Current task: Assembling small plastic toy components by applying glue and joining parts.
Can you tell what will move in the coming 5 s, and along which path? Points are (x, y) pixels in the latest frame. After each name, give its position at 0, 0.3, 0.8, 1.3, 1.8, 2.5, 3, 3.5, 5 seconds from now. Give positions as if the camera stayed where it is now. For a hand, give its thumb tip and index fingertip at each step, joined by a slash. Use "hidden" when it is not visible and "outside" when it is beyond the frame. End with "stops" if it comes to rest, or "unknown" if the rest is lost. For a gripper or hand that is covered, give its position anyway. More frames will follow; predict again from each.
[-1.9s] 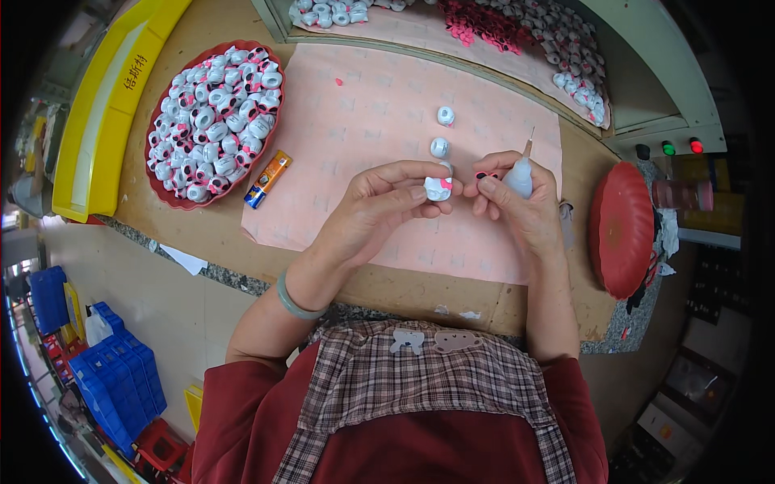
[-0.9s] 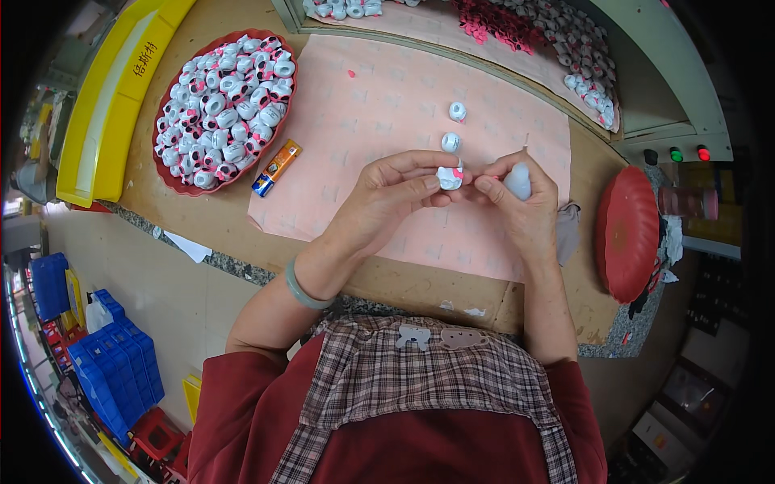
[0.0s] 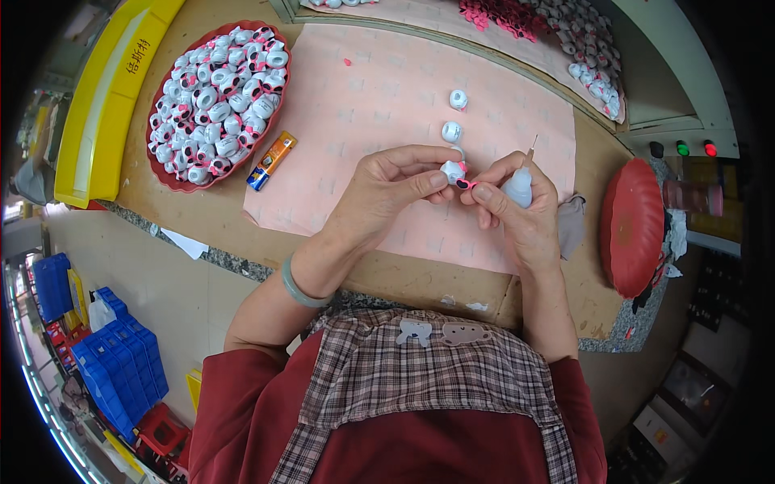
translucent glue bottle with needle tip: (519, 186) (512, 186) (502, 205) (497, 199) (487, 186) (483, 181) (487, 181) (497, 175) (505, 173)
tiny pink toy sunglasses: (466, 184) (462, 185) (461, 186) hidden hidden hidden hidden (450, 174) hidden
left hand: (442, 176)/(456, 154) (446, 183)/(458, 159) (450, 192)/(460, 162) (450, 194)/(459, 173) (446, 181)/(450, 164) (445, 177)/(450, 159) (440, 176)/(449, 156) (438, 170)/(455, 153) (444, 180)/(451, 154)
right hand: (480, 186)/(484, 182) (475, 186)/(480, 184) (463, 192)/(474, 191) (455, 194)/(477, 177) (447, 184)/(468, 165) (445, 180)/(463, 162) (449, 184)/(464, 163) (458, 175)/(466, 155) (480, 163)/(473, 153)

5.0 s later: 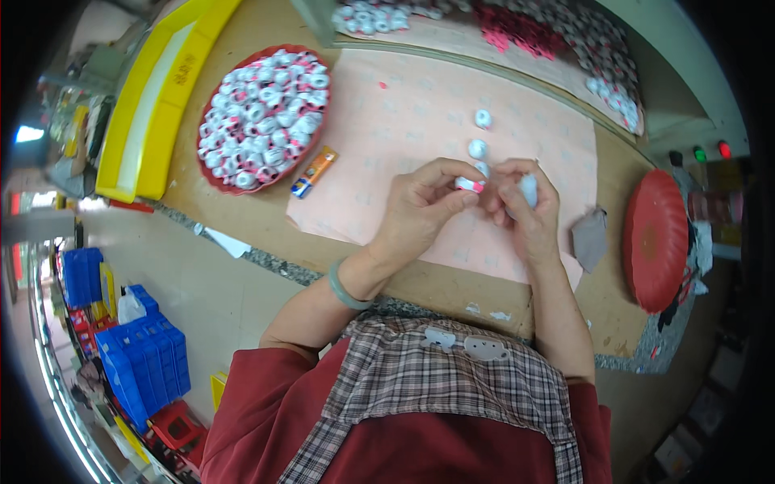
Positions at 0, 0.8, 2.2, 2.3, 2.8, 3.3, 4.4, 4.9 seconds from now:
translucent glue bottle with needle tip: (528, 190) (533, 194) (580, 192) (583, 197) (575, 217) stops
white toy cat head with pink bow: (469, 184) (252, 135) hidden hidden hidden hidden hidden hidden
white toy cat head with pink bow: (477, 149) (477, 149) (479, 177) (481, 180) (485, 185) stops
left hand: (472, 195)/(478, 172) (255, 143)/(253, 123) (461, 179)/(482, 154) (464, 183)/(483, 157) (472, 192)/(487, 165) (471, 190)/(484, 164) (466, 188)/(483, 165) (465, 187)/(485, 165)
right hand: (505, 181)/(499, 171) (506, 186)/(504, 177) (574, 192)/(588, 157) (573, 196)/(591, 159) (576, 222)/(601, 175) (568, 219)/(593, 179) stops

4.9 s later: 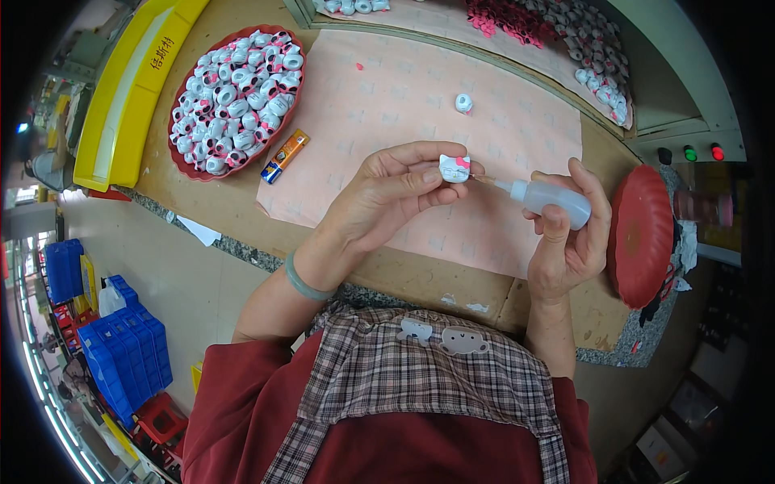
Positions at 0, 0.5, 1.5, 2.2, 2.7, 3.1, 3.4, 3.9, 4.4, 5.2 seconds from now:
translucent glue bottle with needle tip: (552, 202) (549, 201) (554, 169) (524, 39) (531, 29) (537, 123) (518, 170) (511, 173) stops
white toy cat head with pink bow: (454, 168) (451, 162) (445, 151) (448, 157) (443, 149) (438, 143) (443, 147) (449, 159) (448, 165) (460, 161)
tiny pink toy sunglasses: hidden hidden hidden hidden hidden (497, 108) (477, 158) (457, 174) (454, 173) hidden
right hand: (550, 203)/(575, 163) (545, 202)/(570, 164) (553, 167)/(564, 141) (507, 43)/(512, 40) (508, 34)/(511, 36) (508, 110)/(504, 103) (488, 162)/(485, 152) (472, 177)/(481, 166) (466, 172)/(475, 166) (469, 166)/(478, 158)

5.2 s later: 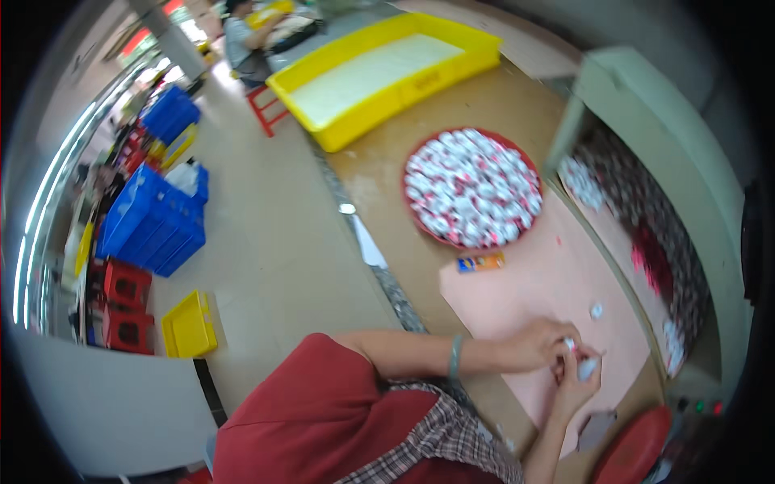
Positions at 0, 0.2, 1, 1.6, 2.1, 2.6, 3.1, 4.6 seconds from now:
translucent glue bottle with needle tip: (587, 368) (587, 366) (567, 352) (570, 352) (561, 359) (560, 358) (558, 362) (599, 394)
white toy cat head with pink bow: (569, 344) (566, 347) (541, 336) (545, 335) (537, 340) (537, 343) (529, 348) hidden
left hand: (563, 348)/(571, 343) (560, 353)/(569, 348) (537, 342)/(545, 335) (544, 341)/(550, 336) (535, 347)/(545, 340) (534, 350)/(544, 342) (524, 354)/(536, 345) (565, 343)/(578, 335)
right hand: (568, 349)/(576, 347) (568, 349)/(575, 349) (546, 339)/(552, 337) (551, 339)/(559, 338) (542, 344)/(551, 345) (539, 346)/(549, 352) (539, 354)/(545, 354) (602, 389)/(610, 372)

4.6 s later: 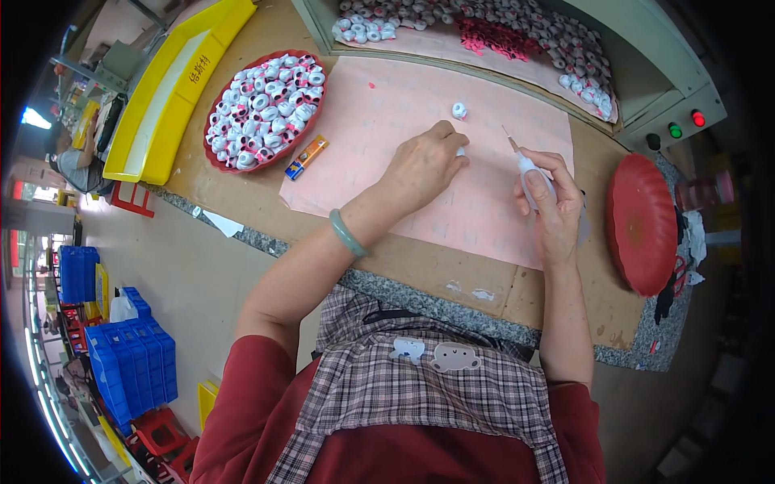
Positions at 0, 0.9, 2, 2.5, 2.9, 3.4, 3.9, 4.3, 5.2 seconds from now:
translucent glue bottle with needle tip: (534, 181) (556, 196) (543, 209) (540, 208) (537, 208) (533, 207) (534, 209) (548, 205) (541, 206)
white toy cat head with pink bow: (460, 152) (459, 188) (457, 192) (452, 188) (453, 187) (450, 187) (458, 194) (452, 190) (448, 189)
left hand: (458, 161)/(465, 145) (448, 192)/(462, 171) (451, 199)/(459, 176) (446, 194)/(453, 171) (448, 196)/(453, 172) (447, 194)/(452, 173) (449, 199)/(460, 179) (438, 192)/(456, 175) (434, 192)/(451, 171)
right hand: (529, 172)/(527, 153) (551, 192)/(566, 158) (539, 212)/(558, 171) (528, 211)/(551, 177) unknown

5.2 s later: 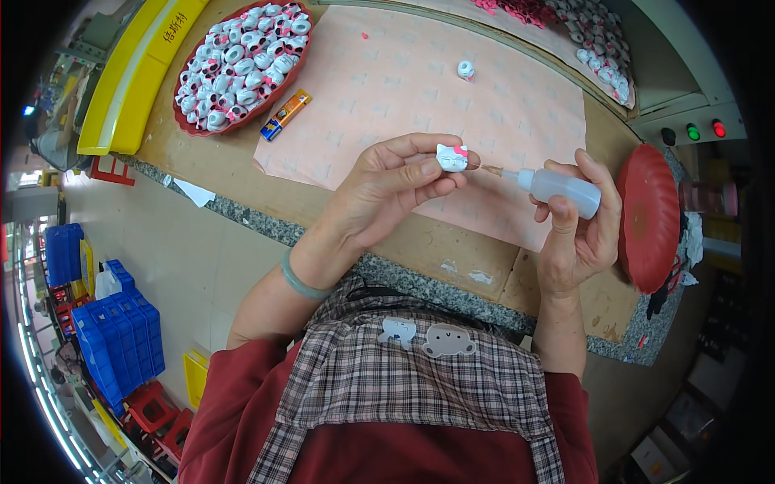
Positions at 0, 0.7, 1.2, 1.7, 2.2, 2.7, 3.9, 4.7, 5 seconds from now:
translucent glue bottle with needle tip: (561, 191) (555, 191) (557, 189) (563, 155) (549, 68) outside (530, 138) (520, 141) (509, 150)
white toy cat head with pink bow: (452, 157) (454, 158) (458, 164) (458, 125) (459, 107) (468, 125) (461, 116) (465, 129) (459, 131)
tiny pink toy sunglasses: hidden hidden hidden hidden hidden hidden (491, 127) (469, 137) (464, 140)
left hand: (435, 161)/(456, 137) (438, 161)/(458, 139) (438, 164)/(462, 147) (440, 129)/(461, 111) (446, 108)/(465, 95) (454, 124)/(473, 113) (451, 122)/(464, 103) (458, 138)/(471, 115) (460, 141)/(471, 125)
right hand: (554, 194)/(577, 156) (557, 191)/(575, 149) (554, 191)/(576, 148) (556, 150)/(562, 126) (517, 65)/(525, 65) (490, 8)/(506, 10) (503, 128)/(499, 121) (482, 138)/(496, 133) (470, 144)/(487, 142)

